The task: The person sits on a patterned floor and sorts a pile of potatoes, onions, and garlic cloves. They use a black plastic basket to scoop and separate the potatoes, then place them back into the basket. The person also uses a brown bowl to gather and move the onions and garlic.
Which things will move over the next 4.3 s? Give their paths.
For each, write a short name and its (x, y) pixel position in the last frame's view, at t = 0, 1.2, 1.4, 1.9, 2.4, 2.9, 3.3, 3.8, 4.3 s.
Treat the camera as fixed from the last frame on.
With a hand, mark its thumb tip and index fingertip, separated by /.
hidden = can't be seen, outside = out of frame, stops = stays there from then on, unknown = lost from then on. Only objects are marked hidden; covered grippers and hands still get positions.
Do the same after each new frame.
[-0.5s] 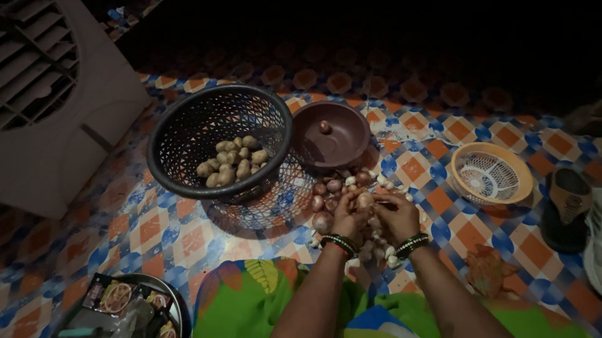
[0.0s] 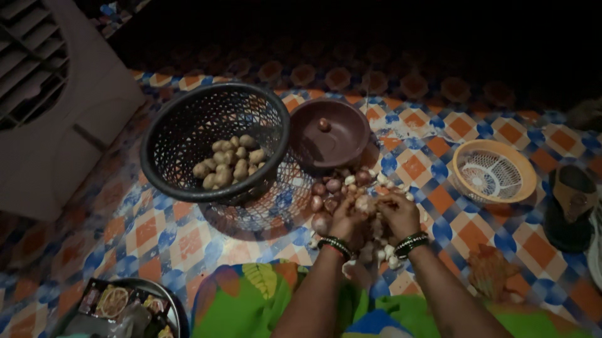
pale pink onion: (364, 204) (312, 131) stops
reddish-brown onion: (363, 177) (374, 182) (376, 183) (370, 195) (373, 208) (369, 209) stops
left hand: (365, 215)/(361, 195) (333, 188)/(334, 184) (340, 191)/(339, 188) (367, 191)/(367, 185) (367, 206)/(371, 193) (358, 200)/(364, 198) (363, 205)/(369, 203) (363, 202)/(367, 206) (361, 198)/(366, 198)
right hand: (378, 206)/(379, 200) (376, 190)/(369, 175) (373, 195)/(378, 178) (372, 206)/(375, 187) (387, 205)/(385, 202) (378, 212)/(381, 203) (383, 209)/(380, 208) (377, 213)/(376, 204) (374, 209)/(374, 200)

